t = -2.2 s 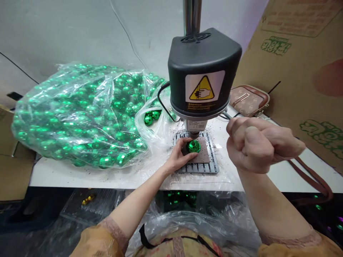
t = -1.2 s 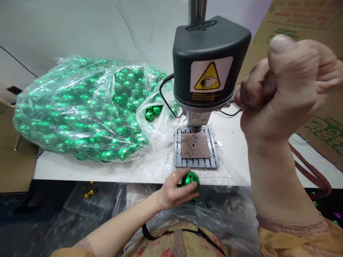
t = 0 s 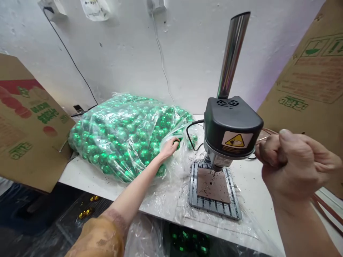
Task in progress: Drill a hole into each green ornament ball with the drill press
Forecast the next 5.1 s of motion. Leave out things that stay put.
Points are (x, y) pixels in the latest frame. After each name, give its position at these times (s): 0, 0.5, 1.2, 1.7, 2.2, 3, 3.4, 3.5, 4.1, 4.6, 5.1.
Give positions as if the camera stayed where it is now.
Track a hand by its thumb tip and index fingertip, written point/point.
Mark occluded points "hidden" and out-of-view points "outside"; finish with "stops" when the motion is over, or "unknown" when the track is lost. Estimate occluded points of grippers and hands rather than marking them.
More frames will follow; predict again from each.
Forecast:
green ornament ball: (176, 143) (194, 168) (209, 174) (212, 179) (213, 179) (213, 180) (214, 180) (213, 181) (208, 230) hidden hidden
drill press feed lever: (260, 141) (259, 146) (263, 147) (261, 147) (258, 158) (256, 161) (256, 161) (255, 163) (261, 149) (259, 148) (259, 145)
left hand: (179, 142)/(181, 143) (201, 168)/(196, 163) (213, 176)/(207, 166) (217, 188)/(212, 172) (216, 187)/(212, 172) (216, 188)/(211, 173) (216, 187)/(211, 173) (216, 188)/(211, 173) (211, 248)/(213, 234) (181, 178)/(187, 182) (180, 146)/(179, 142)
right hand: (274, 133)/(284, 163) (280, 132)/(289, 164) (283, 131)/(290, 163) (283, 130)/(288, 163) (283, 158)/(291, 186) (263, 175)/(290, 199) (260, 181)/(287, 205) (259, 182)/(284, 205) (278, 130)/(292, 163) (276, 133)/(286, 163) (278, 134)/(286, 164)

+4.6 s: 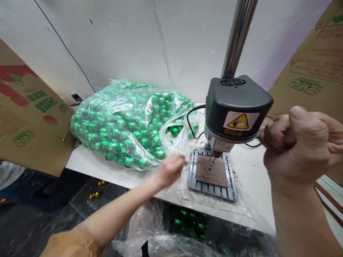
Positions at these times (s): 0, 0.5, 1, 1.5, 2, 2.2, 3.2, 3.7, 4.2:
green ornament ball: hidden hidden (185, 142) (202, 158) (206, 160) (208, 164) (211, 166) stops
drill press feed lever: (263, 130) (263, 127) (264, 130) (266, 128) (271, 128) (271, 129) (258, 142) (257, 144) (256, 146)
left hand: (180, 164)/(186, 168) (179, 134)/(179, 130) (187, 137)/(186, 137) (205, 161)/(199, 152) (210, 164)/(205, 154) (212, 170)/(206, 156) (215, 175)/(210, 159) stops
right hand: (285, 112)/(292, 145) (287, 113)/(290, 146) (286, 112)/(289, 146) (294, 108)/(290, 144) (294, 107)/(292, 143) (293, 108)/(292, 144) (277, 149)/(288, 172) (269, 156)/(287, 178) (259, 164)/(282, 185)

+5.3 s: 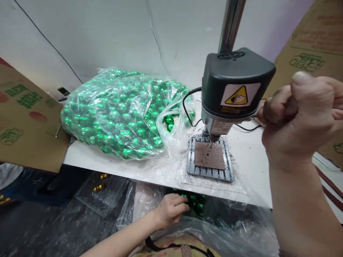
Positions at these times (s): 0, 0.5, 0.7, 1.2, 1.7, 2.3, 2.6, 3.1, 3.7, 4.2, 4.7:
green ornament ball: hidden hidden (171, 120) (192, 146) (199, 147) (204, 147) (205, 148) (207, 150) (208, 151) stops
drill press feed lever: (262, 111) (261, 108) (261, 107) (261, 105) (264, 105) (266, 106) (266, 105) (265, 106) (261, 114) (255, 119) (254, 122)
left hand: (183, 208)/(193, 209) (173, 131)/(177, 125) (173, 129)/(177, 122) (196, 148)/(193, 139) (204, 151)/(201, 139) (209, 154)/(204, 141) (210, 154)/(205, 141) (212, 155)/(206, 142) (213, 158)/(207, 144) stops

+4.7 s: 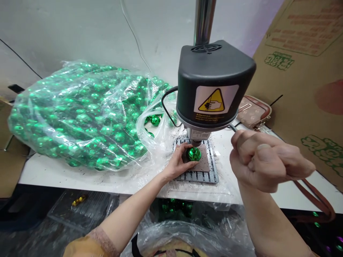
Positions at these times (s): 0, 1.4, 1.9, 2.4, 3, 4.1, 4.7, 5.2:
green ornament ball: hidden (152, 122) (153, 120) (165, 136) (186, 150) (194, 154) stops
drill press feed lever: (234, 129) hidden hidden (240, 115) (243, 113) (243, 115) (236, 126) (234, 129)
left hand: (198, 162)/(192, 146) (175, 222)/(180, 215) (161, 123)/(163, 121) (164, 129)/(168, 127) (189, 153)/(186, 141) (198, 161)/(192, 146) stops

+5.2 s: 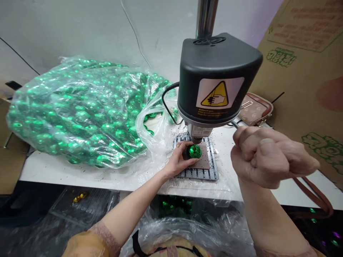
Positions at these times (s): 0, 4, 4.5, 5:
clear plastic bag of green ornaments: (88, 113) (80, 118) (88, 125) (90, 128)
left hand: (199, 159)/(193, 144) (171, 131)/(176, 119) (164, 136)/(163, 133) (153, 150)/(156, 141)

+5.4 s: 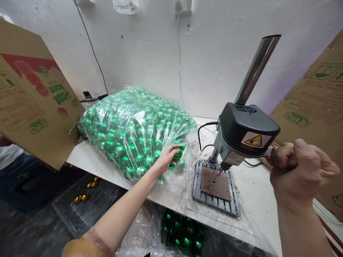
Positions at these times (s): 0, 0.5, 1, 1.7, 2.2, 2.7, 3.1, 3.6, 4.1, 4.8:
green ornament ball: (176, 153) (179, 150) (203, 176) (211, 172) (214, 175) (217, 177) stops
drill press feed lever: (271, 152) (272, 152) (275, 149) (283, 154) (284, 155) (278, 152) (272, 153) (268, 157) (265, 159) (273, 150)
left hand: (179, 153)/(181, 148) (176, 145)/(179, 142) (205, 173)/(201, 167) (214, 175)/(210, 164) (219, 181)/(213, 168) (222, 185)/(216, 170) stops
right hand: (289, 141)/(297, 168) (290, 141)/(299, 168) (297, 138)/(299, 166) (304, 137)/(295, 162) (311, 137)/(295, 160) (301, 136)/(298, 164) (295, 141)/(293, 168) (293, 159)/(293, 182) (274, 170)/(290, 191) (285, 143)/(293, 168)

